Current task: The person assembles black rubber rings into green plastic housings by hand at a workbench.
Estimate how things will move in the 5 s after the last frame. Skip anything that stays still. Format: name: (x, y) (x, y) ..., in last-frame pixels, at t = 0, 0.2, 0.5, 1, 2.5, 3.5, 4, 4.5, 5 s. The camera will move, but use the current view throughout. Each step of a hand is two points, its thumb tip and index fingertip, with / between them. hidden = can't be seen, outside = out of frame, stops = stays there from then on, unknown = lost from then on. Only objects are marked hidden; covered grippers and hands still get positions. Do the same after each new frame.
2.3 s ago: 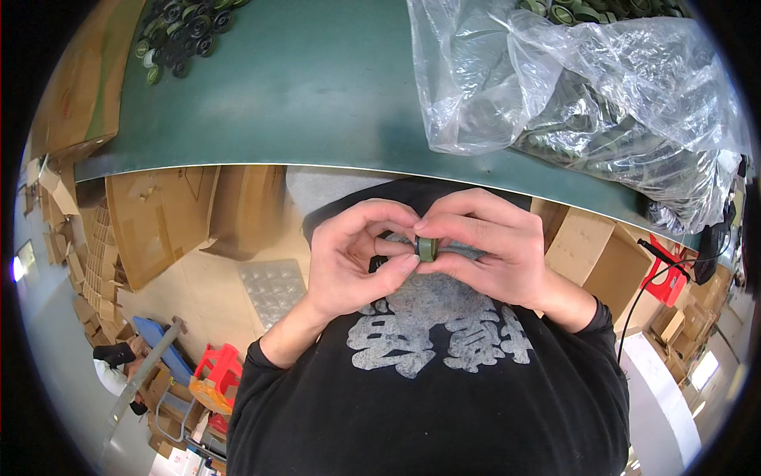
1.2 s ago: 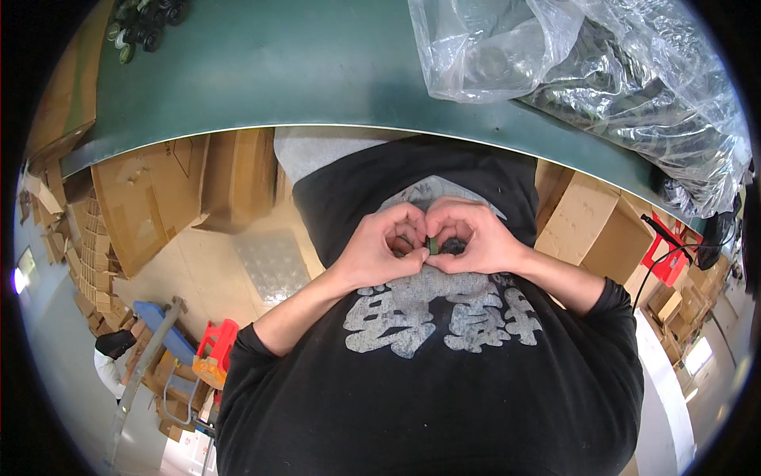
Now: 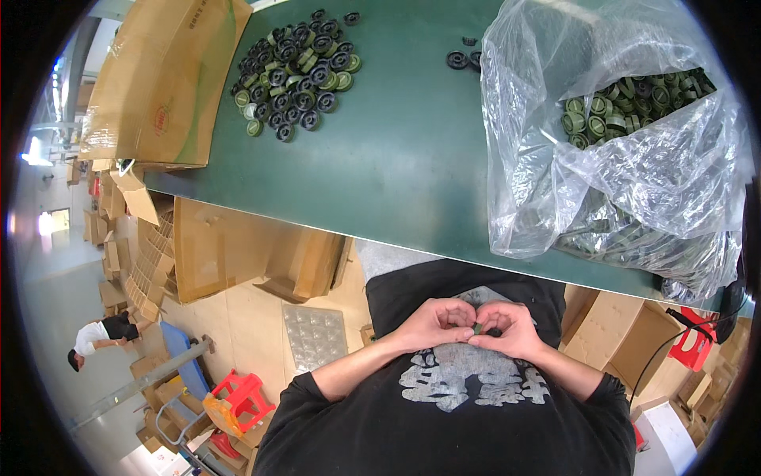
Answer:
left hand: (470, 335)/(477, 320) (471, 338)/(477, 323) (467, 316)/(472, 304) (463, 326)/(472, 295) (448, 326)/(475, 306) (443, 322)/(481, 313) (450, 319)/(482, 307) (450, 325)/(474, 309) (446, 323)/(482, 309)
right hand: (473, 341)/(475, 322) (473, 347)/(475, 326) (475, 329)/(483, 304) (481, 329)/(487, 304) (475, 340)/(486, 308) (474, 343)/(479, 311) (479, 338)/(486, 310) (477, 348)/(483, 317) (473, 347)/(473, 309)

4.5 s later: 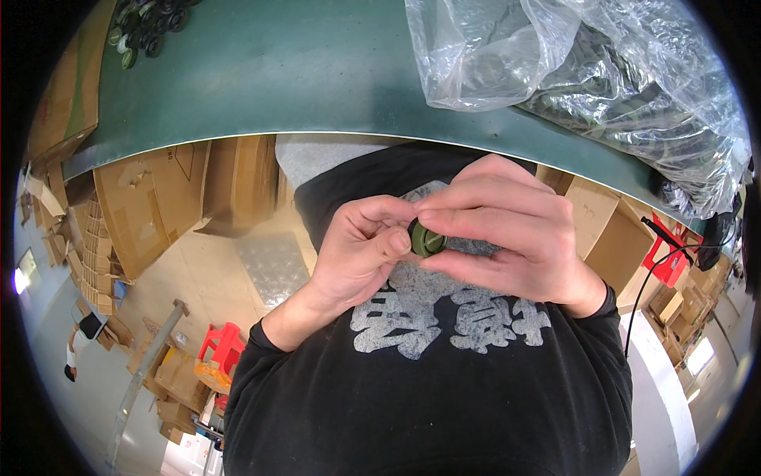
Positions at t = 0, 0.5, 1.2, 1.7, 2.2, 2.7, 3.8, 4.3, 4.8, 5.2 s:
green plastic housing: (428, 238) (423, 239) (422, 243) (421, 242) (425, 248) (428, 265) hidden hidden hidden hidden
black rubber ring: outside outside outside outside outside outside outside outside outside (330, 42)
left hand: (387, 237)/(421, 209) (378, 236)/(433, 209) (394, 256)/(412, 182) (417, 257)/(395, 184) (411, 251)/(411, 254) (409, 267)/(424, 259) outside outside outside (312, 38)/(362, 24)
right hand: (433, 267)/(433, 221) (426, 265)/(417, 210) (423, 271)/(424, 211) (425, 248)/(438, 229) (431, 248)/(444, 253) (439, 262)/(432, 265) (615, 80)/(628, 64) outside outside (499, 214)/(549, 203)

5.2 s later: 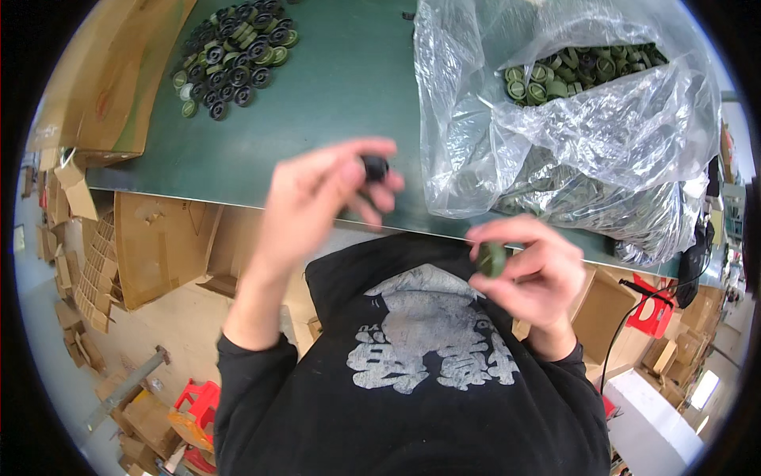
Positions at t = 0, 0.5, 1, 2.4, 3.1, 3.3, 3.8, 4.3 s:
green plastic housing: (490, 258) (456, 272) (437, 276) (423, 293) (427, 289) (428, 289) (422, 291) (414, 284)
black rubber ring: (373, 168) (413, 276) (417, 279) (412, 290) (416, 288) (414, 288) hidden hidden
left hand: (361, 161)/(385, 146) (395, 280)/(419, 260) (404, 286)/(402, 277) (412, 307)/(413, 271) (412, 300)/(414, 272) (411, 299)/(417, 277) (399, 296)/(411, 289) (393, 289)/(409, 265)
right hand: (470, 278)/(502, 268) (442, 297)/(461, 257) (435, 298)/(442, 256) (431, 310)/(429, 275) (426, 307)/(432, 267) (428, 310)/(436, 270) (422, 306)/(434, 275) (423, 302)/(439, 271)

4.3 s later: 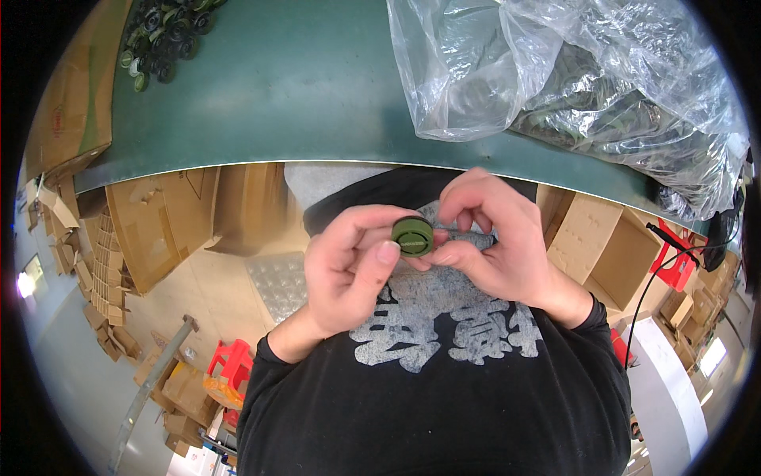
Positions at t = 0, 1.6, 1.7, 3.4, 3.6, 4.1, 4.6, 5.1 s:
green plastic housing: (413, 236) (433, 259) (433, 261) hidden hidden hidden hidden hidden
green plastic housing: hidden hidden hidden hidden hidden hidden (579, 120) (444, 232)
black rubber ring: hidden hidden hidden hidden hidden hidden outside (376, 225)
left hand: (384, 245)/(406, 210) (420, 269)/(423, 266) (429, 273)/(423, 266) outside outside outside outside (337, 241)/(378, 169)
right hand: (428, 258)/(447, 217) (444, 262)/(438, 256) (442, 262)/(437, 254) outside outside (557, 3)/outside (554, 144)/(576, 88) (432, 264)/(439, 191)

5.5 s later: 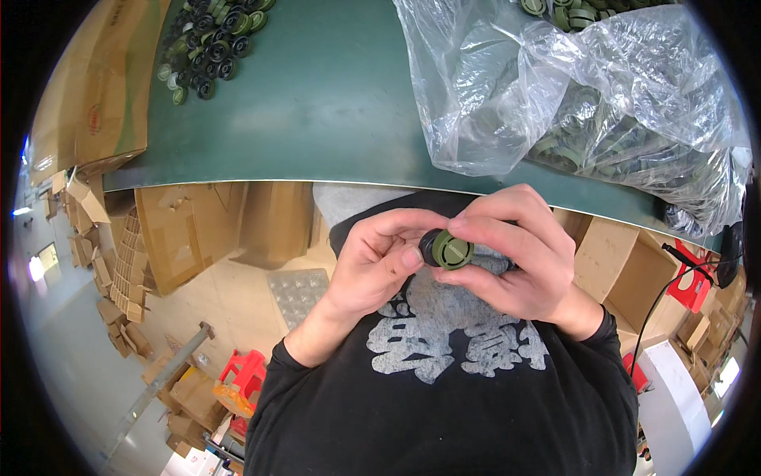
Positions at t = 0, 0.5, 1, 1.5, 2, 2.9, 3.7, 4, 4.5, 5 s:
green plastic housing: (452, 249) (451, 246) (457, 241) (445, 250) (435, 261) (441, 259) (435, 274) (438, 278) (447, 283) (438, 270)
left hand: (411, 251)/(441, 212) (410, 243)/(447, 211) (406, 244)/(451, 218) (412, 250)/(448, 213) (396, 264)/(438, 235) (418, 270)/(405, 197) (427, 275)/(427, 271) (419, 284)/(434, 274) (435, 287)/(446, 279) (417, 271)/(431, 275)
right hand: (450, 273)/(459, 221) (455, 270)/(455, 223) (460, 266)/(470, 213) (461, 269)/(456, 235) (451, 283)/(446, 238) (439, 295)/(446, 242) (437, 275)/(460, 279) (438, 281)/(453, 289) (453, 282)/(452, 291) (475, 260)/(446, 272)

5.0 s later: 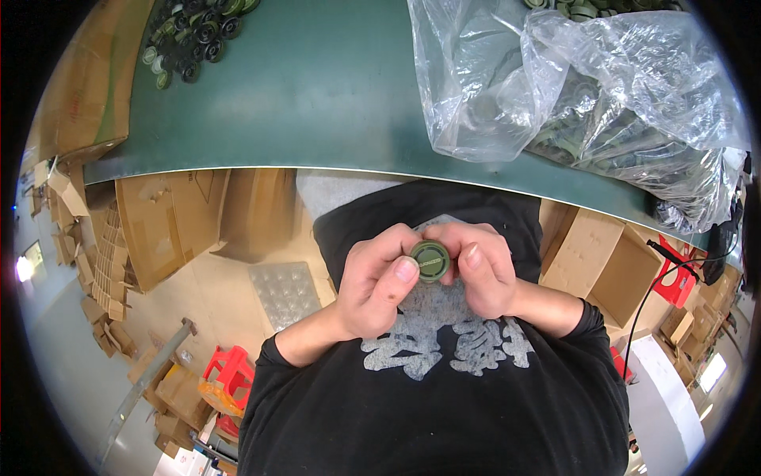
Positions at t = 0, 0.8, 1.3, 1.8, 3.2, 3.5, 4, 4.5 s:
left hand: (409, 263)/(421, 267) (243, 19)/(219, 40) (353, 1)/(326, 3) outside (453, 231)/(457, 185) (457, 229)/(450, 189) (459, 239)/(436, 170) (439, 248)/(436, 168)
right hand: (469, 252)/(436, 264) (577, 71)/(564, 44) (566, 63)/(558, 46) (568, 62)/(556, 33) (460, 245)/(494, 184) (463, 255)/(485, 180) (465, 257)/(479, 185) (448, 260)/(487, 192)

